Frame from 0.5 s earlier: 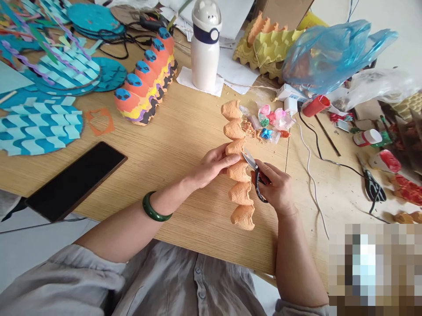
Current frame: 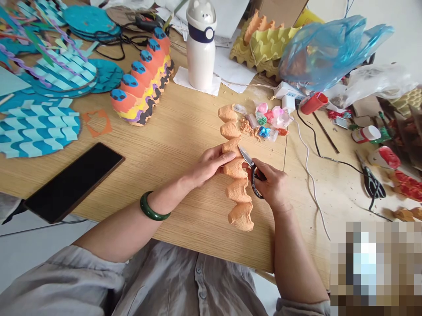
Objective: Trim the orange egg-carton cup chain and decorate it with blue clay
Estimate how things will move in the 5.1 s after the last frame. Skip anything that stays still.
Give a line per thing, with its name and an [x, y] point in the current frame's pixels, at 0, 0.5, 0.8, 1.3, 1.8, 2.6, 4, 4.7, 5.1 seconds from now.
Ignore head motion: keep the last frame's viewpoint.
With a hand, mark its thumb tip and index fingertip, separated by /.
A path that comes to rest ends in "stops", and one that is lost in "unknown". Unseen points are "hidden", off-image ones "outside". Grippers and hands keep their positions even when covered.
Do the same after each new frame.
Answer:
black-handled scissors: [253, 168] [252, 166] [251, 167] [249, 166] [264, 165] [271, 177] [264, 179] [267, 172] [271, 172]
left hand: [239, 152]/[241, 151] [240, 157]/[237, 146] [242, 157]/[236, 146] [240, 155]/[235, 151] [241, 158]/[230, 147] [247, 171]/[234, 146] [249, 171]/[236, 151] [250, 169]/[235, 152] [247, 164]/[231, 150]
right hand: [249, 170]/[247, 161] [251, 169]/[248, 160] [248, 167]/[248, 160] [247, 167]/[246, 162] [251, 164]/[252, 159] [272, 161]/[252, 180] [245, 151]/[252, 182] [252, 148]/[252, 172] [252, 163]/[258, 176]

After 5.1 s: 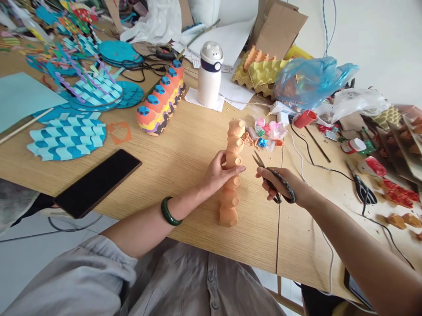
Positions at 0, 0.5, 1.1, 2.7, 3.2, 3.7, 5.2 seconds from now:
orange egg-carton cup chain: [233, 171] [235, 173] [225, 160] [235, 181] [238, 146] [222, 153] [227, 159]
black-handled scissors: [268, 176] [272, 176] [274, 194] [280, 203] stops
left hand: [249, 168]/[234, 157] [242, 163]/[236, 153] [230, 148]/[232, 147] unknown
right hand: [252, 168]/[258, 180] [256, 171]/[263, 182] [274, 197]/[275, 190] [268, 147]/[262, 137] [280, 160]/[275, 163] [282, 187]/[279, 184] [279, 211]/[282, 200]

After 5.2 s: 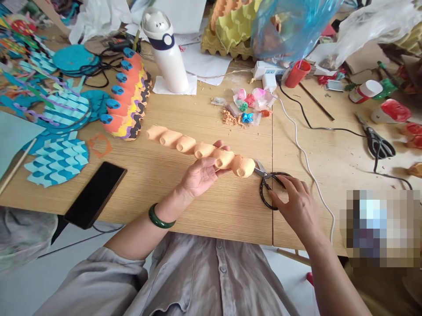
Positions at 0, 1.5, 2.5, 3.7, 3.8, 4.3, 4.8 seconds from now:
orange egg-carton cup chain: [198, 147] [197, 148] [197, 149] [195, 152] [198, 151] [224, 154] [236, 146]
black-handled scissors: [268, 180] [263, 192] [262, 191] [263, 171] [263, 171] [286, 156] [290, 142]
left hand: [216, 158]/[221, 144] [211, 164]/[218, 149] [212, 160]/[218, 149] [216, 149]/[215, 149] [220, 152]/[220, 149] [231, 177]/[232, 167] [237, 160]/[239, 140]
right hand: [272, 187]/[275, 175] [262, 200]/[249, 197] [264, 191]/[248, 195] [255, 166]/[250, 165] [253, 167]/[251, 160] [275, 153]/[275, 144] [285, 132]/[270, 134]

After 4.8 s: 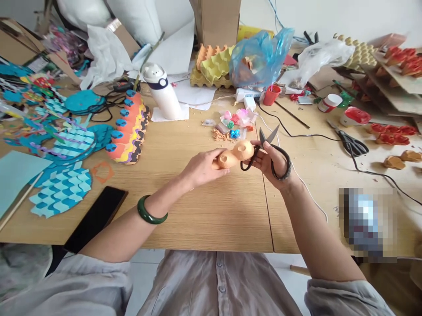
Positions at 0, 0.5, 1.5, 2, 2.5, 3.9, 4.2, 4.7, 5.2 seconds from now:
orange egg-carton cup chain: [226, 159] [210, 168] [208, 177] [208, 179] [208, 182] [196, 191] [194, 192] [200, 195] [199, 185]
black-handled scissors: [266, 150] [248, 168] [247, 170] [248, 171] [253, 171] [255, 168] [249, 175] [239, 165] [248, 165]
left hand: [228, 171]/[228, 154] [226, 169]/[218, 161] [227, 175]/[215, 169] [229, 176]/[216, 172] [229, 179]/[216, 174] [224, 172]/[216, 169] [220, 169]/[215, 170] [227, 174]/[217, 175] [220, 161]/[214, 163]
right hand: [262, 143]/[252, 146] [255, 154]/[231, 165] [253, 152]/[231, 168] [246, 153]/[236, 171] [246, 161]/[243, 176] [248, 157]/[242, 171] [238, 165]/[239, 177] [236, 167]/[238, 158] [237, 162]/[237, 163]

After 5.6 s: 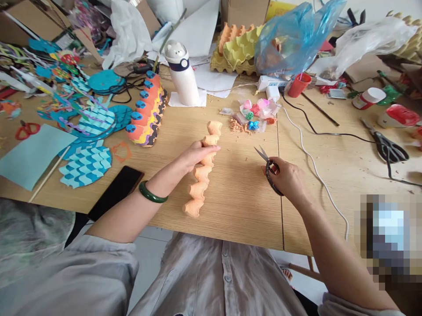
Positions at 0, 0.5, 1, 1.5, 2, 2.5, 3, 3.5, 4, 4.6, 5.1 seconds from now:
orange egg-carton cup chain: [204, 168] [214, 177] [218, 164] [221, 172] [224, 170] [217, 173] [215, 174] [215, 172] [221, 169] [218, 166] [222, 174]
black-handled scissors: [270, 167] [252, 154] [261, 144] [270, 126] [272, 129] [279, 137] [286, 133] [262, 136] [242, 155] [238, 167] [237, 166]
left hand: [223, 147]/[216, 149] [227, 148]/[225, 152] [225, 135]/[224, 140] [229, 144]/[228, 147] [233, 141]/[231, 145] [225, 143]/[224, 147] [221, 144]/[220, 148] [222, 143]/[219, 149] [220, 145]/[220, 146] [216, 148]/[216, 143] [220, 149]/[225, 144]
right hand: [263, 168]/[264, 165] [237, 154]/[246, 159] [252, 140]/[250, 143] [266, 122]/[260, 121] [270, 127]/[265, 125] [274, 132]/[268, 133] [282, 123]/[277, 127] [255, 131]/[253, 131] [233, 156]/[233, 153] [229, 170]/[232, 162] [234, 171]/[230, 163]

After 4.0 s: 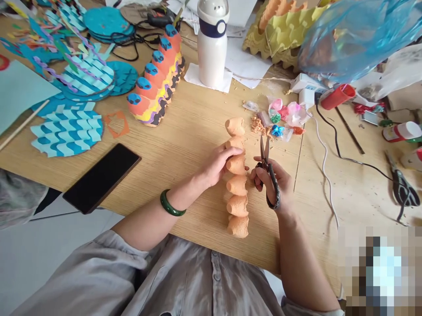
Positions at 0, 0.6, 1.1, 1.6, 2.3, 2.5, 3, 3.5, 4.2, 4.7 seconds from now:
orange egg-carton cup chain: [236, 177] [234, 173] [237, 183] [236, 188] [238, 183] [238, 183] [241, 187] [241, 188] [238, 186] [241, 201]
black-handled scissors: [266, 168] [254, 177] [253, 176] [252, 174] [261, 173] [260, 171] [257, 170] [258, 167] [266, 180] [269, 200]
left hand: [242, 150]/[241, 150] [237, 151]/[237, 144] [242, 154]/[248, 149] [241, 156]/[253, 148] [244, 159]/[245, 157] [246, 160]/[243, 157] [249, 164]/[251, 160] [249, 163]/[249, 160] [250, 159]/[246, 152] [261, 175]/[257, 171]
right hand: [256, 166]/[254, 161] [243, 178]/[247, 170] [248, 181]/[246, 170] [251, 179]/[246, 168] [253, 174]/[253, 164] [255, 174]/[255, 164] [259, 177]/[252, 163] [254, 171]/[253, 164] [251, 177]/[252, 175] [262, 196]/[258, 194]

